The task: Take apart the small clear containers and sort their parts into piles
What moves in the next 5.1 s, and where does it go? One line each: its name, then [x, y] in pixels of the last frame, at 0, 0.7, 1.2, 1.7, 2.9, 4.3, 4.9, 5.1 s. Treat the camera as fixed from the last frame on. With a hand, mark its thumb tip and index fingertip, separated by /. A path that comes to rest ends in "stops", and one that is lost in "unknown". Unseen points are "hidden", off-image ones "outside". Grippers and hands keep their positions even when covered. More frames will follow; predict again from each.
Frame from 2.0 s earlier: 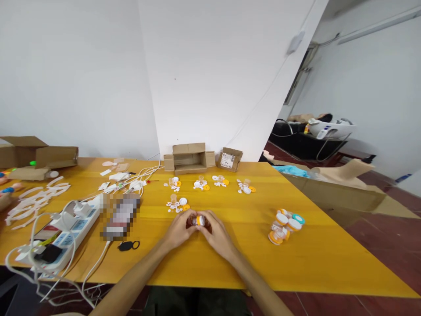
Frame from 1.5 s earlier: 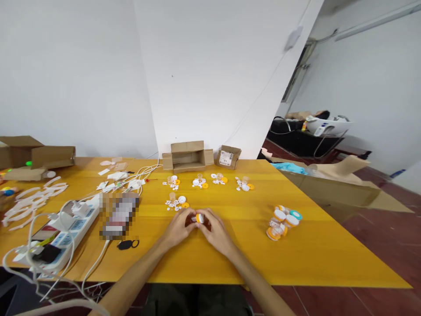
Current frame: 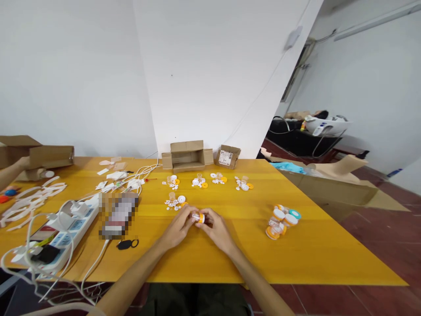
small clear plastic cup: [195, 217] [196, 217] [196, 213] [190, 209] [198, 192] stops
orange round lid: [201, 219] [201, 218] [203, 216] [207, 214] [211, 209] [212, 202] [204, 209] [204, 208]
white round cap disc: [203, 219] [204, 218] [205, 217] [209, 215] [213, 211] [213, 204] [206, 209] [206, 208]
small white gear insert: hidden hidden [198, 214] [202, 210] [207, 205] [207, 199] [199, 208] [199, 207]
left hand: [195, 217]/[199, 214] [196, 215]/[197, 220] [195, 215]/[195, 214] [190, 210]/[189, 209] [198, 198]/[200, 188] [181, 199]/[186, 200] [199, 211]/[204, 210] [198, 210]/[203, 210]
right hand: [195, 223]/[197, 218] [195, 223]/[198, 219] [198, 220]/[193, 213] [201, 216]/[199, 211] [204, 210]/[203, 206] [205, 204]/[204, 200] [199, 213]/[197, 208] [199, 213]/[196, 208]

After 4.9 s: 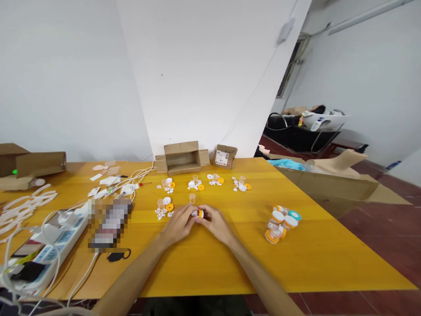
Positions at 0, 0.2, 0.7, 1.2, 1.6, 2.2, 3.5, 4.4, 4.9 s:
orange round lid: [200, 213] [200, 213] [200, 213] [199, 214] [202, 211] [215, 206] stops
left hand: [195, 216]/[200, 214] [194, 215]/[199, 215] [194, 215]/[201, 219] [195, 213]/[201, 219] [191, 209]/[198, 211] [194, 209]/[195, 207] [201, 218]/[202, 216] [184, 209]/[190, 205] [194, 209]/[197, 209]
right hand: [195, 218]/[193, 212] [195, 219]/[193, 213] [194, 217]/[191, 215] [195, 217]/[190, 215] [198, 215]/[195, 209] [211, 207]/[212, 205] [199, 210]/[203, 224] [198, 211]/[198, 214] [198, 214]/[199, 215]

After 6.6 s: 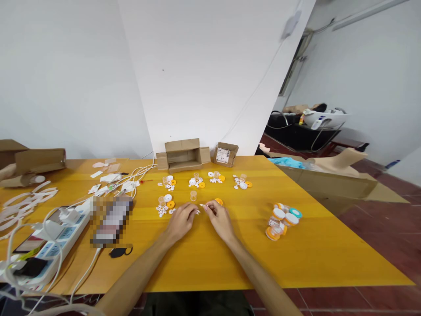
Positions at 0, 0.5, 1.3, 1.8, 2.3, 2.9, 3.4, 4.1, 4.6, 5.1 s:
orange round lid: [218, 202] [218, 202] [214, 205] [207, 208] [201, 211] [200, 212] [199, 210] [196, 208] [202, 204] [206, 205]
white round cap disc: hidden hidden hidden hidden hidden hidden [203, 212] [210, 205] [213, 204] [215, 202]
left hand: [195, 211]/[199, 214] [191, 210]/[194, 210] [189, 212]/[199, 209] [192, 209]/[200, 205] [201, 214]/[203, 209] [203, 216]/[203, 212] [201, 213]/[200, 214] [196, 212]/[196, 207] [198, 209]/[199, 207] [203, 210]/[206, 211]
right hand: [202, 204]/[203, 210] [203, 208]/[199, 209] [212, 208]/[207, 201] [203, 211]/[201, 202] [201, 217]/[197, 205] [200, 217]/[198, 213] [198, 217]/[200, 214] [205, 209]/[206, 203] [208, 206]/[209, 202] [210, 203]/[212, 199]

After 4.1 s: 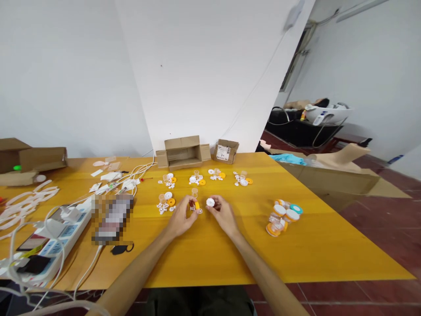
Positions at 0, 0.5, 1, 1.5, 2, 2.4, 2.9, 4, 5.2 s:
orange round lid: [197, 205] [202, 201] [207, 202] stops
white round cap disc: [210, 202] [213, 201] [215, 199] [214, 199] [213, 199] [212, 200] [210, 201] [203, 209] [206, 204]
small white gear insert: [198, 212] [199, 211] [199, 210] [200, 209] [195, 204] [192, 200] stops
left hand: [197, 209]/[197, 204] [199, 206]/[200, 204] [204, 207]/[206, 208] [200, 211]/[206, 206] [198, 213]/[201, 214] [188, 207]/[193, 199] [187, 206]/[193, 200] [197, 210]/[201, 213] [189, 207]/[194, 208]
right hand: [206, 206]/[207, 200] [208, 203]/[210, 199] [210, 200]/[212, 196] [210, 200]/[211, 196] [209, 202]/[209, 197] [208, 203]/[209, 198] [206, 204]/[206, 199] [200, 215]/[196, 210] [203, 209]/[201, 202]

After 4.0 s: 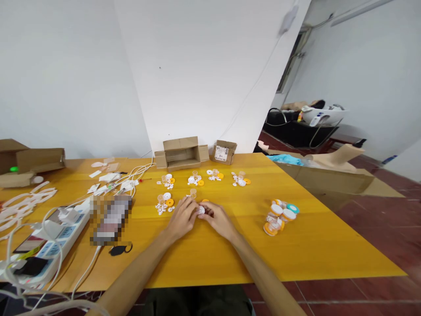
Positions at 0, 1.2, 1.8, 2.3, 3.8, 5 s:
white round cap disc: [201, 210] [204, 205] [208, 201] [210, 200] [200, 212] [201, 211]
left hand: [196, 210]/[200, 214] [188, 207]/[192, 209] [188, 208]/[194, 210] [191, 209]/[195, 213] [198, 211]/[201, 216] [198, 210]/[203, 215]
right hand: [199, 216]/[195, 211] [201, 209]/[200, 203] [205, 204]/[204, 199] [208, 203]/[206, 198] [199, 216]/[198, 217] [199, 214]/[195, 213]

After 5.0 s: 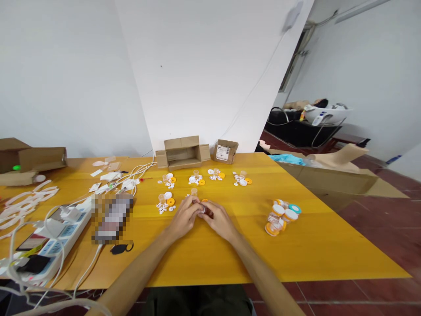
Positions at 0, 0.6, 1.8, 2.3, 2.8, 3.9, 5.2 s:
right hand: [200, 213]/[196, 212] [201, 213]/[197, 211] [203, 210]/[198, 206] [203, 210]/[199, 204] [200, 212]/[197, 207] [204, 211]/[198, 206] [203, 212]/[195, 205]

